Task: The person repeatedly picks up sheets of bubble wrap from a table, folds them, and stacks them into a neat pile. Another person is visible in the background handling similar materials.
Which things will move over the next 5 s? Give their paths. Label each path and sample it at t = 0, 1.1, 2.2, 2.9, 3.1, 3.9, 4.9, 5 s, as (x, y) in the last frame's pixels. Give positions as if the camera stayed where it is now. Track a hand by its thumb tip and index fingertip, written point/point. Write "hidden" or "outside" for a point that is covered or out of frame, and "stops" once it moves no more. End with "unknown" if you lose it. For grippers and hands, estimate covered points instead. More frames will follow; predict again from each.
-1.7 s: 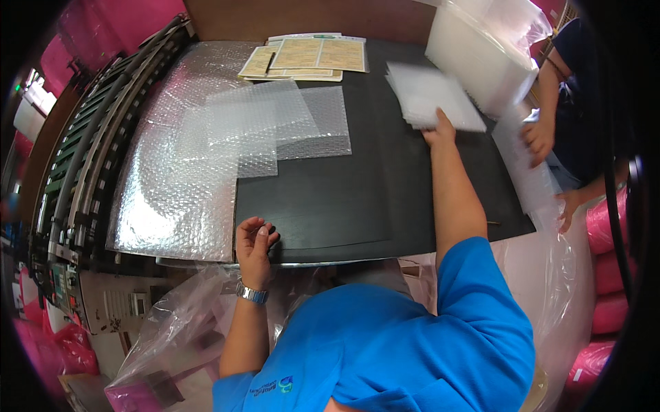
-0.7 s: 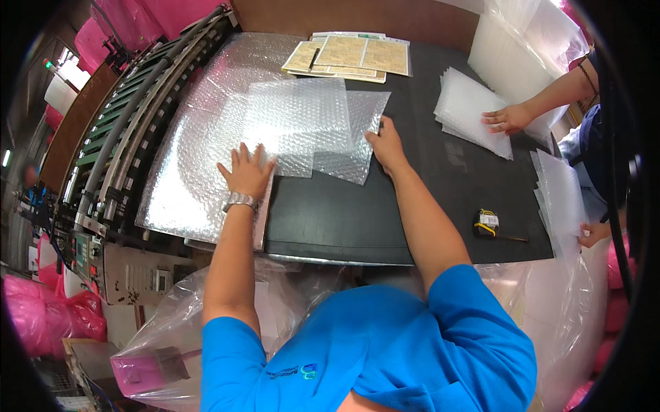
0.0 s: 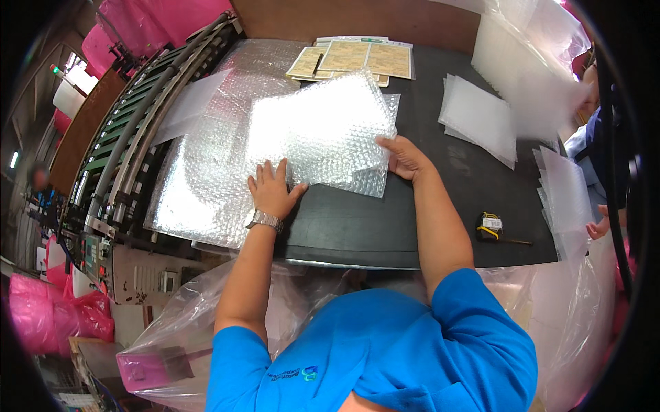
stack of bubble wrap sheets: (322, 134) (332, 143) (322, 141) (321, 143) (320, 143) (319, 135) (340, 163) (343, 160)
left hand: (303, 184)/(286, 161) (301, 177)/(297, 163) (210, 159)/(196, 155) (217, 159)/(184, 156) (248, 159)/(233, 134) (291, 161)/(250, 135) (297, 208)/(282, 180) (301, 210)/(283, 180)
right hand: (381, 135)/(369, 129) (385, 131)/(374, 129) (370, 137)/(375, 128) (371, 137)/(376, 128) (370, 139)/(374, 128) (373, 145)/(369, 123) (405, 184)/(403, 145) (404, 185)/(403, 149)

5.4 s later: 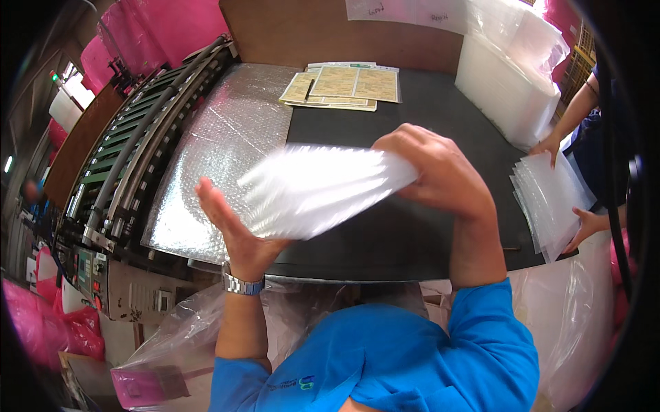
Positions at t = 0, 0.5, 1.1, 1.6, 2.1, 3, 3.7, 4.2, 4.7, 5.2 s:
stack of bubble wrap sheets: (325, 191) (309, 183) (238, 160) (222, 163) (226, 169) (316, 154) (452, 130) (446, 133) stops
left hand: (295, 226)/(218, 189) (293, 229)/(268, 208) (242, 227)/(213, 224) (228, 223)/(194, 226) (202, 220)/(227, 201) (299, 232)/(306, 217) (253, 219)/(243, 209) stops
right hand: (391, 188)/(380, 146) (361, 182)/(366, 139) (357, 185)/(360, 162) (355, 189)/(356, 168) (355, 189)/(355, 170) (389, 161)/(376, 155) (470, 138)/(455, 139) (415, 139)/(414, 136) (381, 172)/(381, 154) (382, 173)/(382, 154)

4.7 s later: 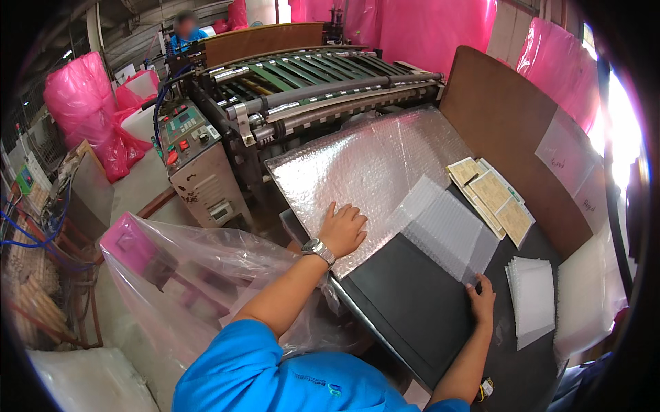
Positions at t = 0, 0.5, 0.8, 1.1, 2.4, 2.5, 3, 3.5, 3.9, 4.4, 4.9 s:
right hand: (467, 288)/(478, 275) (468, 289)/(478, 276) (463, 289)/(481, 274) (464, 292)/(477, 276) (469, 291)/(473, 288) (470, 291)/(474, 288) (472, 292)/(475, 286) (472, 283)/(482, 274) (468, 286)/(480, 274) (465, 282)/(484, 271) (486, 274)/(490, 265)

